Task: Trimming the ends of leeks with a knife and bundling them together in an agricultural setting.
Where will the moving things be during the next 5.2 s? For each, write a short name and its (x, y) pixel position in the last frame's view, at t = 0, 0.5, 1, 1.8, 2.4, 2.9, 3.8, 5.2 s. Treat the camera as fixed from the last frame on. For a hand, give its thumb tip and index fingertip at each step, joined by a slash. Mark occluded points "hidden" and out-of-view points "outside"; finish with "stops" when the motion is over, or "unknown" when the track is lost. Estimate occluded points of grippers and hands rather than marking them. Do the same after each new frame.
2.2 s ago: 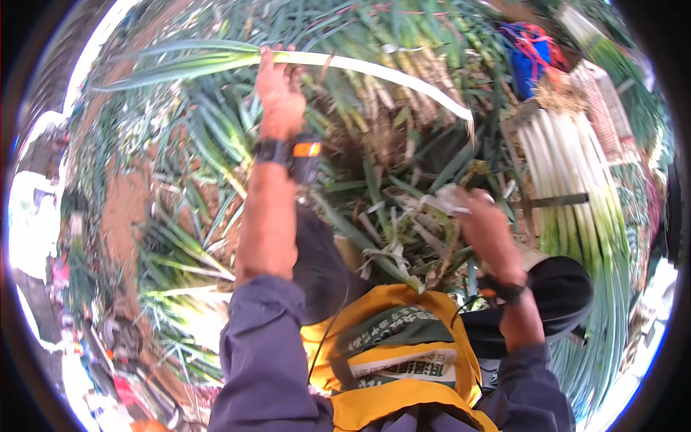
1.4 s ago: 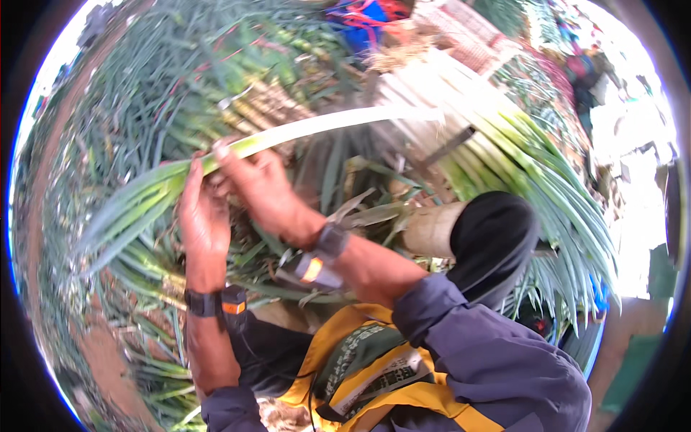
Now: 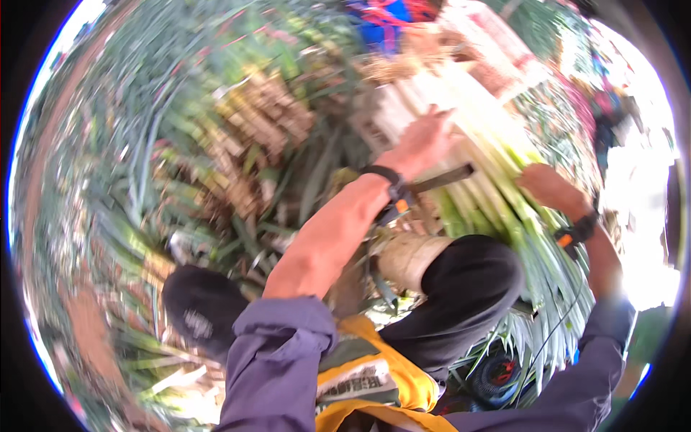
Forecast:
long unpeeled leek with roots: hidden (223, 120) (260, 102) (253, 122) (257, 181) (180, 187) (160, 235) (160, 235)
leek with swollen crooked stalk: hidden hidden hidden (250, 93) (250, 93) (250, 93) (278, 81) (217, 190)
left hand: (461, 135)/(457, 113) (322, 291)/(332, 266) (248, 280)/(256, 243) (208, 209)/(220, 202) (225, 156)/(249, 163) (115, 183)/(126, 175) (146, 231)/(159, 223) (203, 138)/(219, 130)
right hand: (526, 190)/(520, 184) (307, 160)/(308, 148) (288, 128)/(291, 122) (284, 174)/(301, 168) (305, 269)/(320, 261) (277, 299)/(276, 279) (315, 112)/(321, 103) (327, 305)/(315, 275)

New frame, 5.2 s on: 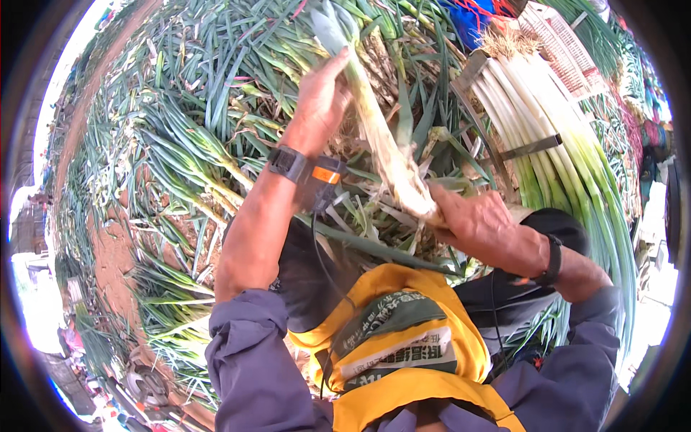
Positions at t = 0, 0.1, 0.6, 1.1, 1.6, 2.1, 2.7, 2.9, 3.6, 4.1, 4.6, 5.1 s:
leek with swollen crooked stalk: (363, 95) (352, 100) (264, 104) (203, 116) (167, 375) hidden hidden hidden hidden hidden hidden hidden
thick leek with broad leaves: hidden hidden hidden hidden hidden (328, 71) (352, 62) (347, 62) (358, 94) (394, 110) (316, 104) (295, 108)
left hand: (335, 55)/(348, 55) (326, 50)/(336, 49) (189, 64)/(204, 52) (128, 136)/(126, 132) (127, 364)/(127, 367) (207, 375)/(194, 368) (282, 112)/(295, 107) (295, 115)/(306, 114) (313, 78)/(321, 90) (338, 33)/(338, 28) (252, 47)/(272, 33) (222, 59)/(234, 46)
right hand: (438, 235)/(437, 200) (429, 232)/(430, 200) (380, 205)/(386, 181) (359, 158)/(347, 126) (361, 146)/(366, 148) (372, 139)/(374, 142) (393, 100)/(400, 98) (376, 114)/(385, 113) (407, 194)/(416, 193) (471, 262)/(485, 237) (299, 84)/(304, 73) (338, 104)/(340, 96)

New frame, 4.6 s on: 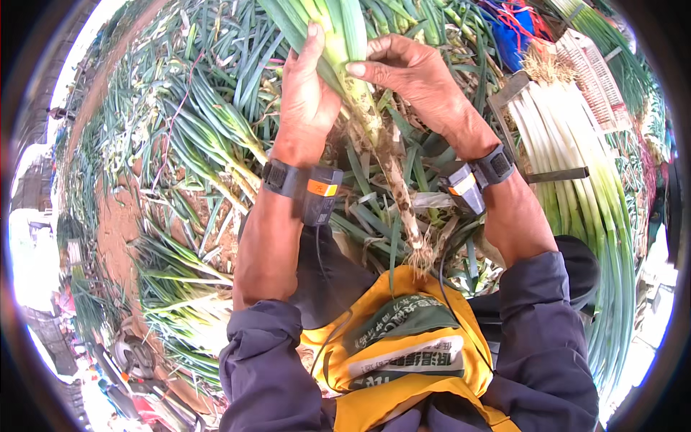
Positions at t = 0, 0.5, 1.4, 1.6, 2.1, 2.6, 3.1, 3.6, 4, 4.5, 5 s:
thick leek with broad leaves: (358, 97) (335, 98) (322, 89) (324, 89) (344, 103) (294, 82) (337, 79) (344, 71) (318, 70) (296, 76) (306, 85)
left hand: (309, 27)/(330, 17) (276, 34)/(288, 24) (283, 52)/(287, 42) (281, 49)/(287, 45) (302, 63)/(301, 59) (255, 39)/(248, 29) (317, 39)/(303, 16) (317, 26)/(297, 3) (271, 16)/outside (236, 42)/(239, 33) (232, 36)/(258, 15)
right hand: (356, 74)/(360, 64) (395, 101)/(397, 94) (333, 118)/(341, 103) (335, 117)/(339, 101) (342, 88)/(342, 88) (408, 195)/(411, 187) (362, 74)/(367, 68) (370, 111)/(370, 110) (421, 243)/(424, 240) (362, 89)/(364, 84) (404, 52)/(400, 57)

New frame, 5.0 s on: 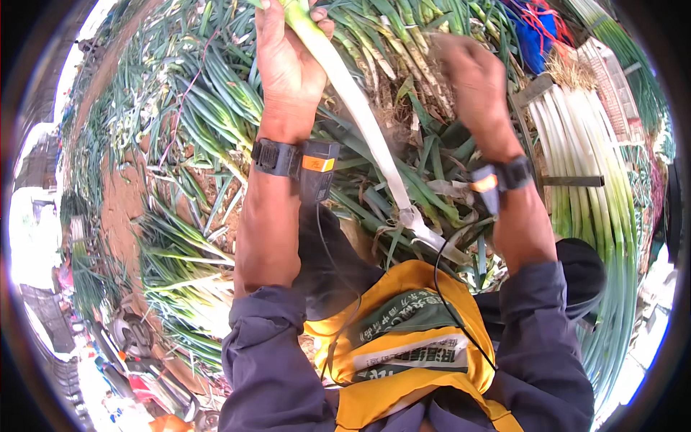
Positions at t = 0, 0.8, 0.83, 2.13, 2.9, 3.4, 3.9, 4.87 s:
thick leek with broad leaves: (333, 65) (371, 84) (372, 87) (322, 76) (326, 67) (303, 72) (276, 56) (299, 74)
left hand: (265, 4)/outside (321, 8)/(346, 0) (325, 10)/(347, 3) outside (275, 19)/(255, 15) (237, 18)/(233, 15) (261, 42)/(247, 34) (232, 38)/(234, 34)
right hand: (442, 42)/(437, 47) (356, 36)/(370, 38) (353, 39)/(369, 40) (442, 160)/(446, 148) (398, 120)/(401, 116) (455, 171)/(462, 172) (421, 160)/(414, 152) (415, 161)/(421, 153)

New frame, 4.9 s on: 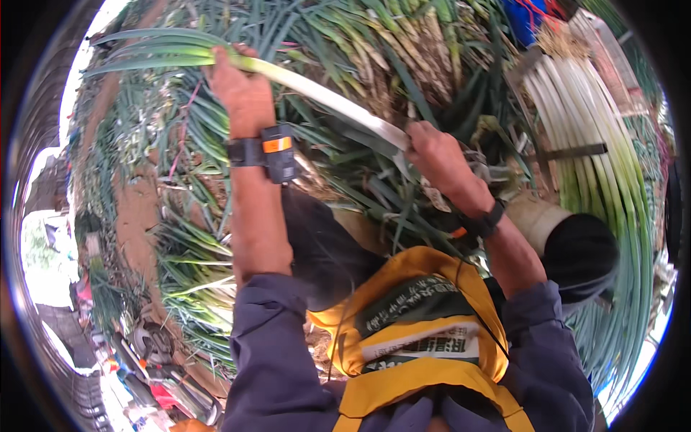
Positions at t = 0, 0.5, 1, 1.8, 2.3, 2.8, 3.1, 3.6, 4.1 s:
thick leek with broad leaves: (286, 78) (276, 85) (292, 87) (287, 109) (252, 78) (314, 39) (381, 44) hidden (628, 165)
left hand: (221, 53)/(222, 49) (197, 56)/(220, 48) (208, 58)/(228, 52) (241, 91)/(242, 87) (195, 88)/(210, 78) (242, 42)/(251, 37) (300, 20)/(316, 18) (467, 27)/(476, 36) (529, 92)/(526, 94)
right hand: (410, 148)/(414, 140) (428, 149)/(423, 155) (399, 177)/(396, 139) (387, 201)/(383, 192) (557, 144)/(545, 142) (388, 158)/(383, 149) (385, 75)/(382, 58) unknown

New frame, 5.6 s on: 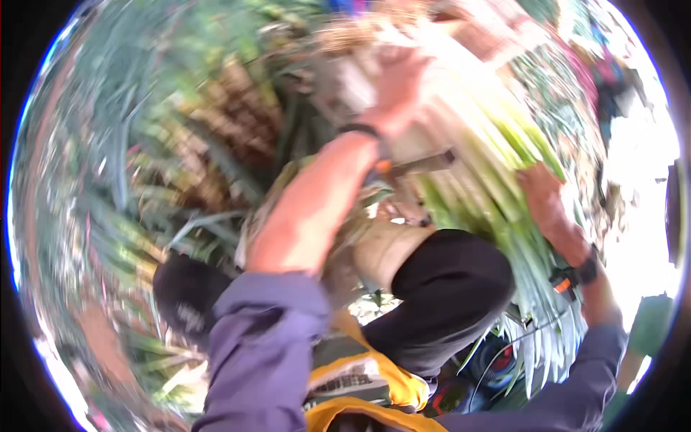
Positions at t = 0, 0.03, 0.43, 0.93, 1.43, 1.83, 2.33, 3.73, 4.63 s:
thick leek with broad leaves: (502, 135) (493, 135) (460, 151) hidden hidden hidden hidden hidden hidden
leek with muddy brown stalk: hidden hidden (172, 144) (198, 121) (176, 139) (136, 242) (151, 237) (144, 229) (139, 232)
left hand: (420, 83)/(425, 68) (429, 84)/(434, 67) (357, 174)/(356, 176) (228, 280)/(245, 270) (207, 263)/(220, 252) (142, 195)/(157, 191) (99, 205)/(107, 183) (94, 213)/(93, 195) (100, 205)/(102, 195)
right hand: (512, 177)/(511, 173) (517, 176)/(516, 172) (507, 194)/(500, 167) (250, 144)/(253, 132) (214, 166)/(227, 172) (222, 266)/(243, 266) (147, 228)/(150, 199) (151, 247)/(136, 216) (126, 233)/(132, 217)

